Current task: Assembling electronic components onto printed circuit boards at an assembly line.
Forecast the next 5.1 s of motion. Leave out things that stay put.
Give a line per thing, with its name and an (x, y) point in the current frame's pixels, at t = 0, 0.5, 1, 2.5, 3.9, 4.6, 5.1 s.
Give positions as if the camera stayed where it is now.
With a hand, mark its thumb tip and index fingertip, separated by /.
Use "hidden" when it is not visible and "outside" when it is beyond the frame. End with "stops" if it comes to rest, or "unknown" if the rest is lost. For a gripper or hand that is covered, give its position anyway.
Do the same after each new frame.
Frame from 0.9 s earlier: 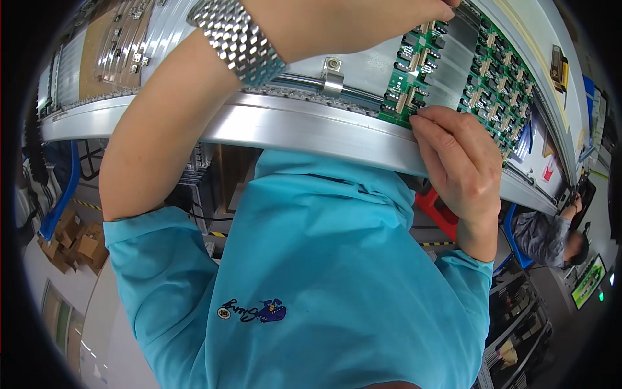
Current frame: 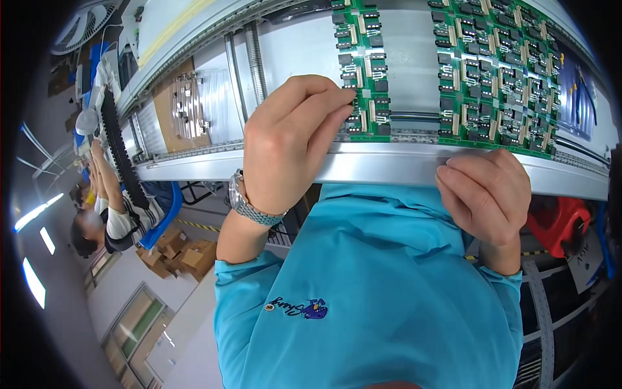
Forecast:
narrow green circuit board strip: (362, 60) (364, 55) (384, 50) (430, 42) (523, 69) stops
wide green circuit board panel: (498, 73) (498, 73) (498, 73) (487, 63) (553, 88) stops
left hand: (343, 115)/(349, 99) (329, 92)/(328, 72) (352, 60)/(356, 61) (409, 36)/(407, 42) (222, 55)/(226, 56) (199, 61)/(202, 60) (196, 58)/(199, 58)
right hand: (444, 169)/(446, 168) (446, 168)/(446, 172) (445, 168)/(447, 174) (257, 145)/(273, 153) (243, 132)/(253, 136) outside unknown

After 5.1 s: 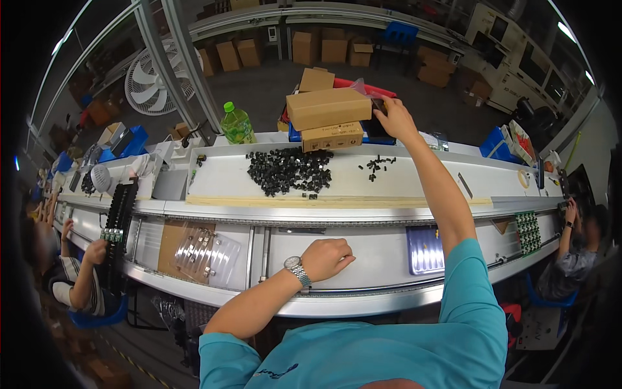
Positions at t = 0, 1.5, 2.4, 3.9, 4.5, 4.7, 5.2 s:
small black and yellow box: (379, 106) (404, 222) (394, 230) (377, 255) (387, 235) (396, 230) (429, 217)
stack of brown cardboard trays: (329, 118) (318, 115) (387, 46) (477, 136) (474, 149) (477, 145) (487, 143)
left hand: (353, 258)/(348, 258) (291, 95)/(293, 125) (418, 53)/(400, 48) (473, 139)/(479, 138) (464, 148)/(461, 145) (464, 150)/(459, 152) (446, 190)/(445, 187)
right hand: (379, 110)/(385, 96) (416, 234)/(411, 216) (412, 241)/(407, 222) (404, 255)/(395, 239) (408, 241)/(405, 223) (408, 236)/(407, 215) (428, 218)/(427, 200)

